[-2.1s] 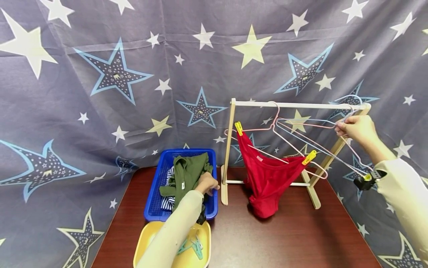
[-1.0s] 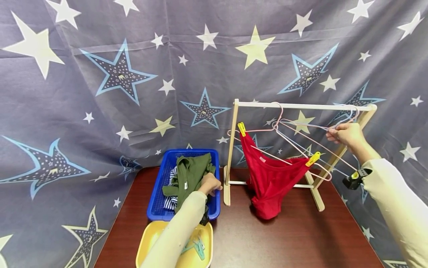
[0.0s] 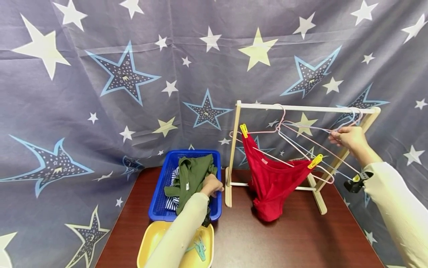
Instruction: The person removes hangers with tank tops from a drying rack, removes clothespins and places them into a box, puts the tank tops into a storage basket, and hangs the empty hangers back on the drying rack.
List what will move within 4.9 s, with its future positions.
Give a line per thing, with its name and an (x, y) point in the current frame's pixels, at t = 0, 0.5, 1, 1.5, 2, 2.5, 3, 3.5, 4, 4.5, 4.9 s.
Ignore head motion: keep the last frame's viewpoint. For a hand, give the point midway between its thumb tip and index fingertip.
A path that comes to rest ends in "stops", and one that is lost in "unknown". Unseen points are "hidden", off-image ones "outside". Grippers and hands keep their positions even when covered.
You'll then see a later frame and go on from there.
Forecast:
pink wire hanger: (280, 145) (280, 145) (280, 145) (280, 145) (280, 145) (280, 145) (280, 145) (280, 145) (281, 145) (283, 142) (296, 139)
red tank top: (273, 183) (273, 183) (273, 183) (273, 183) (273, 183) (273, 183) (272, 183) (272, 183) (273, 183) (275, 180) (282, 176)
yellow clothespin: (244, 130) (244, 130) (244, 130) (244, 130) (244, 130) (244, 130) (244, 130) (244, 131) (243, 132) (246, 129) (255, 122)
yellow clothespin: (315, 162) (315, 162) (315, 162) (315, 162) (315, 162) (315, 162) (317, 160) (318, 158) (320, 157) (325, 154) (340, 155)
right hand: (323, 134) (326, 135) (333, 130) (320, 121) (289, 126) (277, 130) (273, 134) (270, 136) (270, 134) (275, 130) (286, 128)

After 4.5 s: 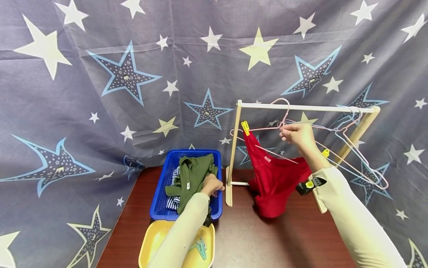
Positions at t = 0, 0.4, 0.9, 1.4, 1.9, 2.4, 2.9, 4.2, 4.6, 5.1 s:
pink wire hanger: (284, 141) (296, 138) (304, 149) (298, 162) (289, 172) (282, 181) (279, 184) (274, 188) (270, 189) (267, 189)
red tank top: (276, 179) (283, 175) (288, 183) (282, 191) (277, 197) (275, 201) (273, 202) (273, 204) (271, 204) (270, 204)
yellow clothespin: (246, 128) (255, 121) (263, 129) (258, 142) (251, 154) (244, 166) (241, 169) (237, 178) (232, 181) (229, 181)
yellow clothespin: (326, 153) (340, 154) hidden hidden hidden hidden hidden hidden hidden hidden
left hand: (216, 187) (215, 187) (215, 187) (215, 187) (215, 187) (214, 186) (215, 186) (210, 174) (220, 165) (223, 174)
right hand: (275, 130) (286, 127) (300, 137) (295, 151) (285, 162) (279, 171) (274, 175) (270, 181) (266, 182) (263, 182)

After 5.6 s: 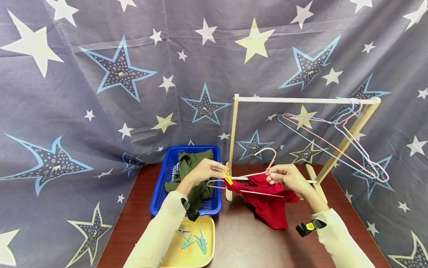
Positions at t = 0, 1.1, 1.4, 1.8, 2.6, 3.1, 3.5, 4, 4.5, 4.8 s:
pink wire hanger: (265, 183) (261, 187) (261, 187) (260, 187) (259, 186) (259, 186) (257, 186) (254, 187) stops
yellow clothespin: hidden hidden hidden hidden (301, 189) (300, 189) (300, 190) (289, 204) (290, 207) (289, 209)
left hand: (222, 172) (219, 175) (219, 174) (219, 175) (219, 176) (218, 176) (216, 173) (214, 169) stops

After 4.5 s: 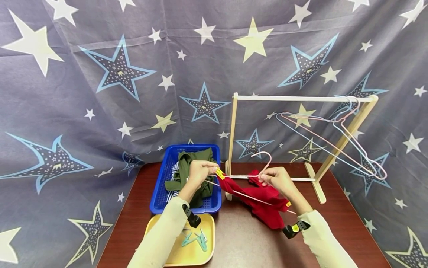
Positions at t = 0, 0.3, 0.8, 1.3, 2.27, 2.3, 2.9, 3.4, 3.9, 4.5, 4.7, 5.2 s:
pink wire hanger: (253, 186) (252, 187) (252, 189) (252, 188) (252, 191) (252, 191) (251, 192) (252, 192) (253, 192) (254, 194) stops
yellow clothespin: (220, 173) (220, 173) (220, 171) (217, 178) (202, 197) (202, 198) (197, 218) (192, 240) (192, 250) (190, 252) stops
yellow clothespin: (289, 204) (288, 206) (289, 205) (289, 204) (289, 206) (289, 206) (289, 206) (289, 208) (290, 207) (290, 208) (291, 208) (287, 217)
left hand: (212, 167) (211, 166) (212, 164) (211, 170) (200, 193) (200, 193) (197, 214) (193, 235) (193, 243) stops
right hand: (254, 176) (253, 177) (253, 178) (253, 177) (252, 180) (252, 180) (251, 181) (252, 182) (252, 183) (252, 184) (251, 185) (248, 188)

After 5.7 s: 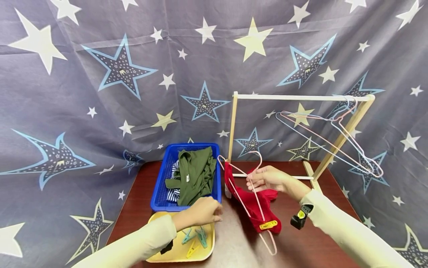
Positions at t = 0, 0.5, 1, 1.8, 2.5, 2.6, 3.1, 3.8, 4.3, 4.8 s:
pink wire hanger: (249, 195) (244, 196) (241, 196) (239, 198) (240, 200) (240, 200) (240, 200) (237, 201) stops
yellow clothespin: (268, 225) (256, 223) hidden hidden hidden hidden (248, 231) (250, 233) hidden hidden
left hand: (217, 216) (245, 211) (253, 228) (249, 231) (248, 232) (247, 232) (248, 231) (244, 233) stops
right hand: (242, 178) (238, 176) (232, 179) (231, 179) (231, 183) (231, 183) (231, 184) (230, 185) stops

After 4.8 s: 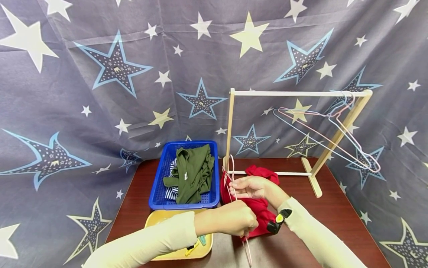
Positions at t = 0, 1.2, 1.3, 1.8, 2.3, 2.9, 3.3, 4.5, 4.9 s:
pink wire hanger: (235, 198) (238, 198) (238, 198) (241, 201) (240, 201) (241, 201) (242, 201) (247, 201) (248, 200)
yellow clothespin: hidden (250, 227) (249, 225) (239, 211) (223, 202) (196, 205) (184, 213) (170, 240) (171, 242)
left hand: (241, 231) (244, 227) (244, 226) (235, 211) (218, 200) (192, 199) (180, 205) (168, 230) (169, 231)
right hand: (227, 185) (229, 185) (229, 185) (230, 185) (230, 185) (231, 186) (232, 186) (239, 186) (239, 186)

